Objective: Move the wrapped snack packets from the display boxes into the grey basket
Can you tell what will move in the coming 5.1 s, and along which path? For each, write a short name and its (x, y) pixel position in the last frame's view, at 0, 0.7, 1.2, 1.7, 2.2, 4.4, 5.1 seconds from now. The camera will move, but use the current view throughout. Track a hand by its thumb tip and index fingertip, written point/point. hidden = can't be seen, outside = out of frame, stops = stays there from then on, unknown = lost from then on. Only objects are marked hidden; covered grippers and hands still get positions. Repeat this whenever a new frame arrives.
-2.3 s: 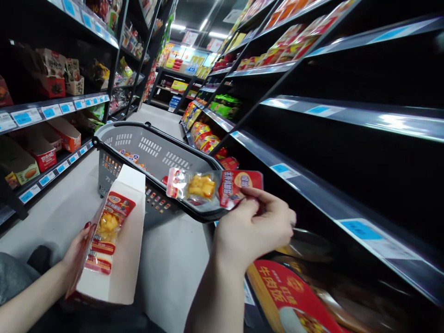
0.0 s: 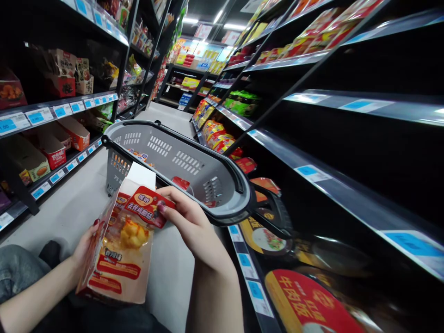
red and clear snack packet: (133, 231) (127, 236) (159, 233) (153, 242) (140, 228) hidden hidden
red and clear snack packet: hidden hidden (111, 248) (112, 255) (112, 251) (132, 227) (126, 227)
right hand: (157, 204)/(153, 203) (144, 217)/(149, 207) (165, 196)/(171, 204) (159, 189)/(167, 202) (171, 208)/(168, 209) (162, 197)/(155, 200) (167, 203)/(168, 204)

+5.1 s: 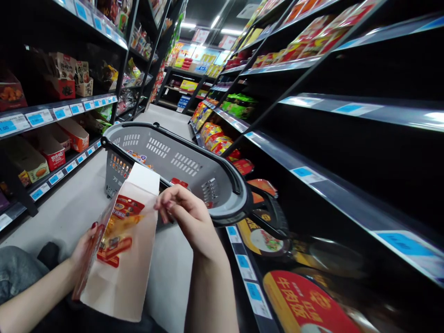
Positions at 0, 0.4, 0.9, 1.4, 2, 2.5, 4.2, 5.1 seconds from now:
red and white display box: (121, 250) (122, 254) (123, 259) (123, 260) (123, 254) (123, 252) (116, 246) (118, 249)
red and clear snack packet: (125, 227) (167, 245) (168, 246) (166, 228) (206, 192) hidden hidden hidden
red and clear snack packet: hidden hidden (117, 236) (120, 242) (119, 238) (120, 237) hidden (131, 237)
right hand: (165, 203)/(166, 205) (187, 199)/(194, 212) (187, 194)/(190, 209) (181, 190)/(184, 202) (246, 196)/(238, 187) (210, 192)/(202, 196) unknown

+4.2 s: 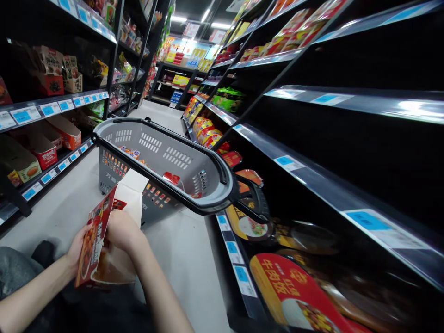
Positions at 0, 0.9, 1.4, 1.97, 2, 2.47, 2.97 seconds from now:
red and white display box: (110, 240) (112, 243) (111, 244) (110, 253) (110, 253) (110, 251) (112, 245)
red and clear snack packet: hidden (120, 229) (148, 240) (139, 245) (139, 245) (135, 259) (151, 207)
left hand: (95, 225)/(106, 228) (97, 224)/(116, 229) (98, 225)/(111, 233) (97, 226)/(114, 231) (97, 226)/(114, 230) (99, 227)/(116, 232) (97, 225)/(110, 234)

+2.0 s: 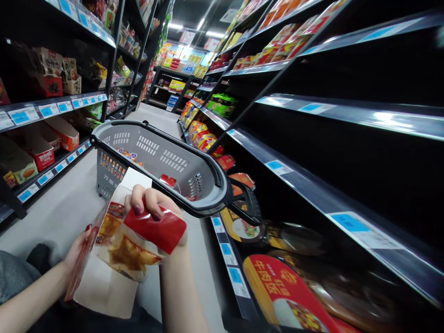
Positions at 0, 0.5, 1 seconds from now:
red and clear snack packet: (139, 248) (135, 262) (151, 210)
right hand: (154, 211)/(159, 221) (142, 229)/(155, 244) (170, 195)/(172, 192)

